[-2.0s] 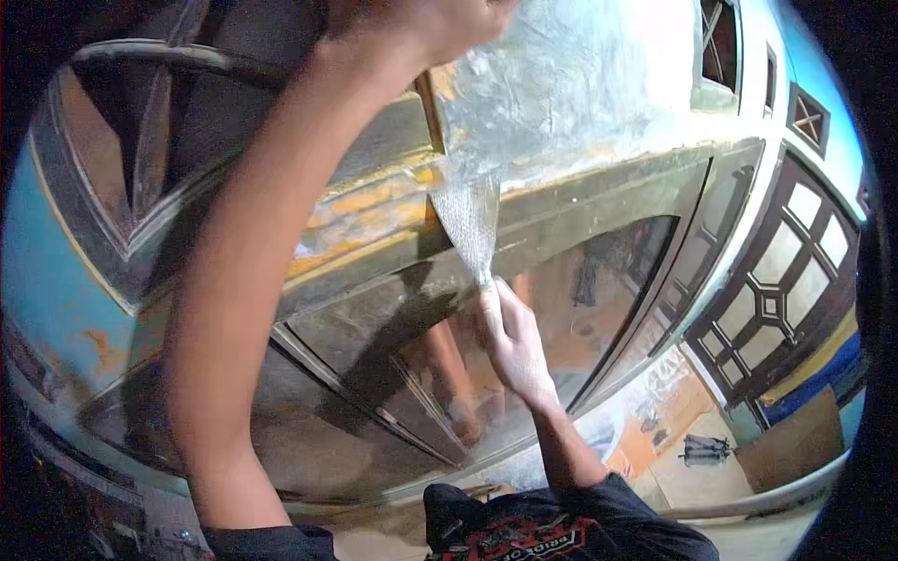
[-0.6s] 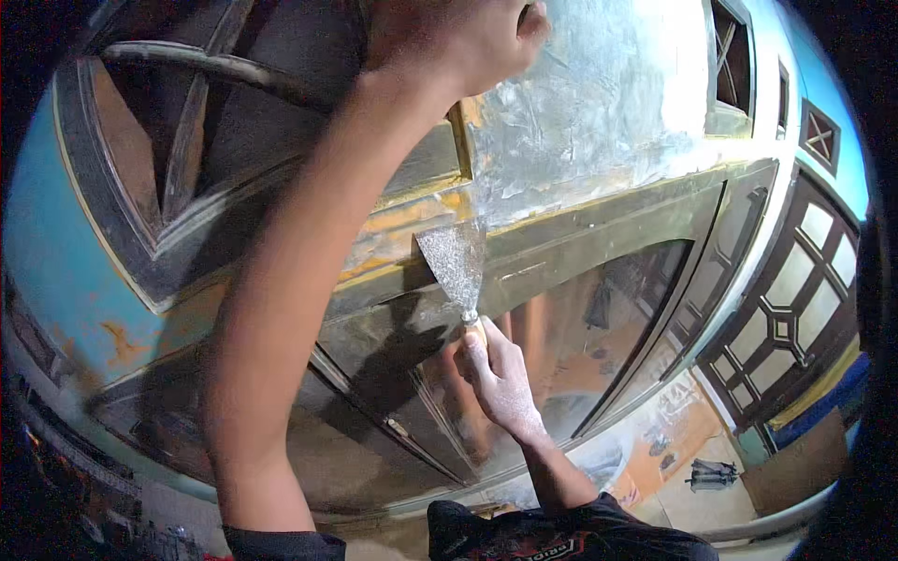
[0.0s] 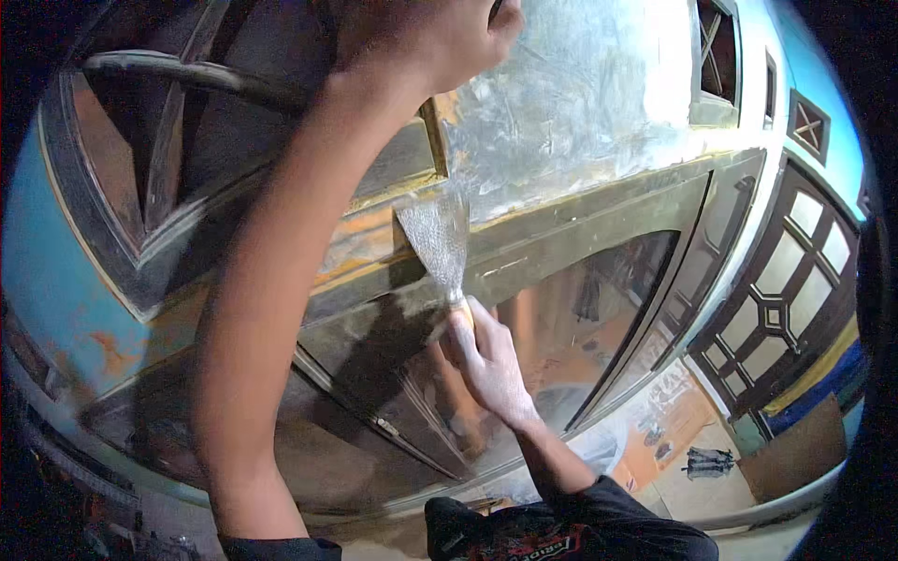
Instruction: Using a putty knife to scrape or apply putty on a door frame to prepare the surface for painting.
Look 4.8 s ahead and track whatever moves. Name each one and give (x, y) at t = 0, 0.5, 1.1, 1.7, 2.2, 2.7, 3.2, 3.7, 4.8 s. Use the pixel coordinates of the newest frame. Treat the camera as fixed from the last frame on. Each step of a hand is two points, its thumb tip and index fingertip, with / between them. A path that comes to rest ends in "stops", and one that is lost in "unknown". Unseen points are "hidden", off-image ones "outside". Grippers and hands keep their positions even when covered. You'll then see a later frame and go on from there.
putty knife with yellow handle: (450, 280) (480, 268) (526, 259) (543, 222) (537, 257) (548, 223) (554, 207) (558, 246) (538, 259)
right hand: (451, 313)/(450, 316) (481, 305)/(478, 316) (527, 283)/(514, 299) (545, 262)/(528, 280) (544, 282)/(524, 292) (550, 265)/(529, 285) (555, 250)/(536, 267) (567, 268)/(543, 290) (544, 298)/(528, 303)

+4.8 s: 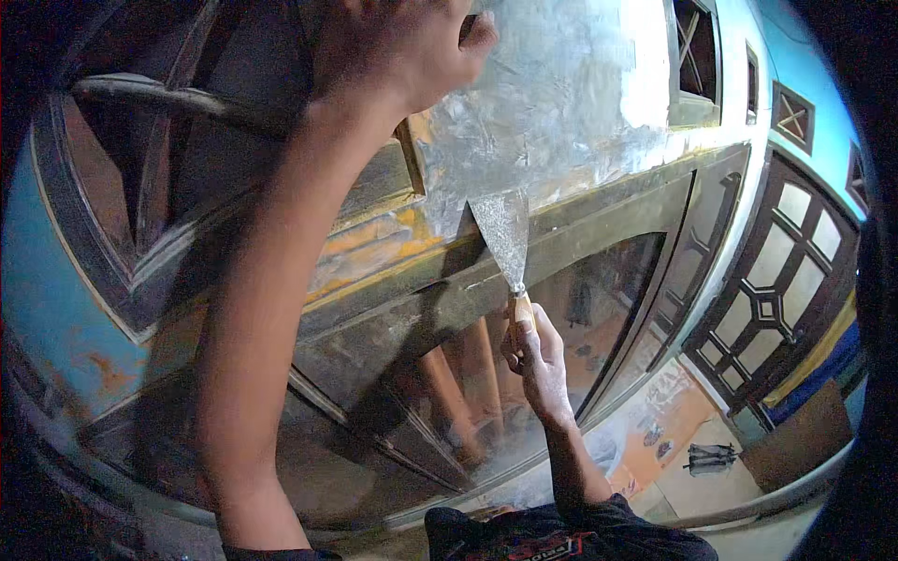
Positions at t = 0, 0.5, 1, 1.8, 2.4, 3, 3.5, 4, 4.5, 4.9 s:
putty knife with yellow handle: (515, 273) (515, 278) (512, 290) (433, 311) (406, 326) (466, 294) (519, 261) (535, 253) (537, 253) (484, 288)
right hand: (523, 313)/(507, 318) (526, 317)/(504, 320) (520, 321)/(501, 329) (424, 357)/(409, 341) (398, 366)/(381, 350) (457, 331)/(424, 329) (507, 302)/(470, 302) (528, 286)/(489, 291) (522, 289)/(486, 291) (478, 324)/(449, 322)

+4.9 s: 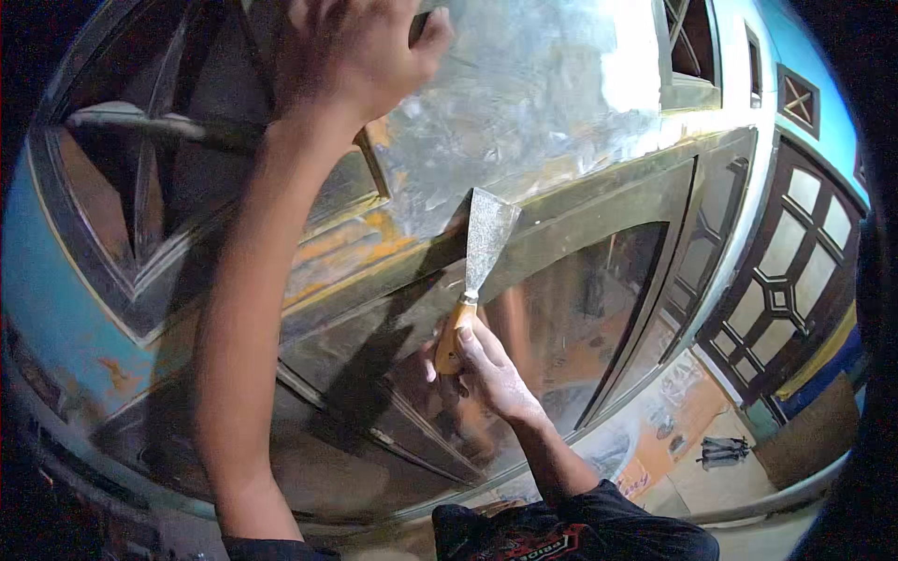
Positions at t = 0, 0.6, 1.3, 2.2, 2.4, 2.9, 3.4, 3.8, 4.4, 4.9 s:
putty knife with yellow handle: (473, 283) (426, 265) (415, 281) (498, 269) (498, 260) (512, 240) (579, 229) (591, 168) (592, 51) (597, 58)
left hand: (433, 7)/outside outside outside (449, 21)/outside (444, 21)/outside (448, 18)/outside (441, 21)/outside (429, 19)/outside outside outside
right hand: (466, 319)/(439, 318) (408, 307)/(388, 310) (417, 322)/(407, 315) (508, 307)/(494, 310) (509, 305)/(493, 311) (520, 278)/(509, 299) (585, 261)/(563, 271) (603, 196)/(581, 202) (613, 79)/(581, 114) (617, 80)/(592, 115)

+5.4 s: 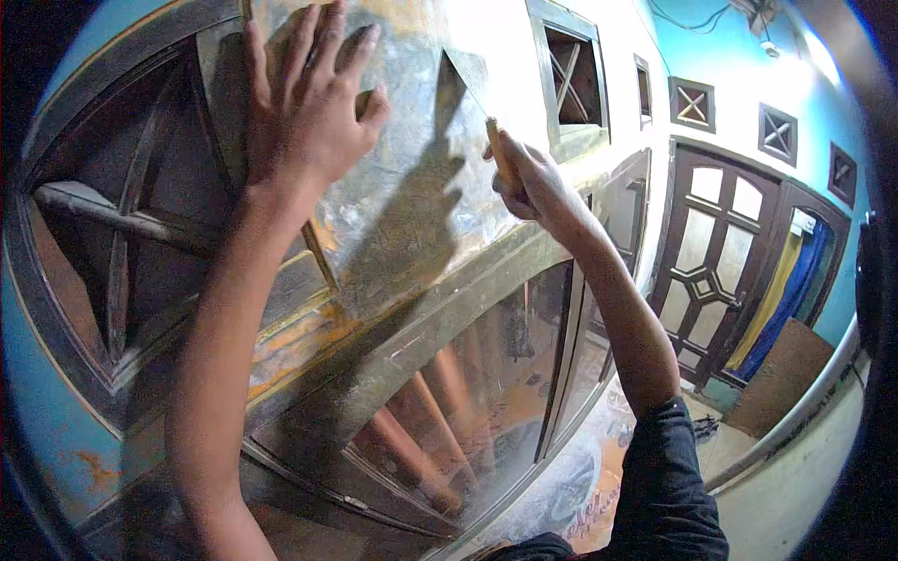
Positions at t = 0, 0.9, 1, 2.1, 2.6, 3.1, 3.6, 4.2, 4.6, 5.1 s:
putty knife with yellow handle: (488, 118) (491, 22) (489, 31) (498, 22) (493, 2) outside (470, 31) (472, 8) (490, 58) (508, 205)
left hand: (376, 79)/(380, 22) (390, 78)/(384, 28) (389, 78)/(384, 28) (394, 77)/(388, 31) (391, 78)/(388, 32) (396, 87)/(391, 40) (383, 79)/(383, 35) (391, 87)/(388, 35) (394, 82)/(392, 31) (376, 81)/(379, 27)
right hand: (506, 124)/(487, 154) (506, 30)/(484, 62) (505, 38)/(483, 71) (506, 28)/(489, 55) (504, 16)/(496, 45) (488, 10)/(478, 41) (483, 32)/(475, 72) (483, 15)/(478, 48) (510, 74)/(506, 110) (517, 213)/(502, 248)

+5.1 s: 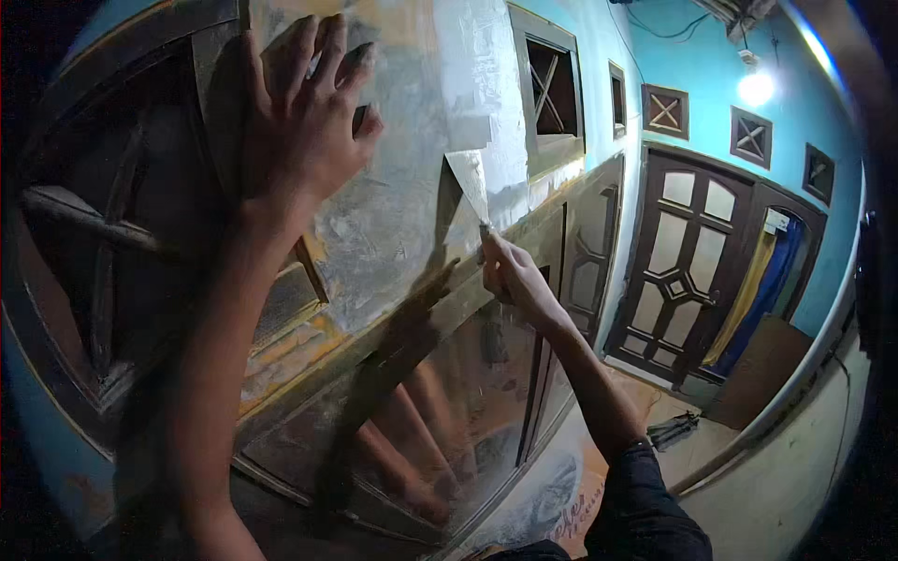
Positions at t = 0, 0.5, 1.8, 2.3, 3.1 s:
putty knife with yellow handle: (483, 217) (486, 287) (508, 112) (518, 210) (513, 85)
right hand: (491, 225)/(477, 259) (494, 299)/(478, 314) (523, 126)/(507, 143) (531, 224)/(514, 236) (531, 103)/(516, 124)

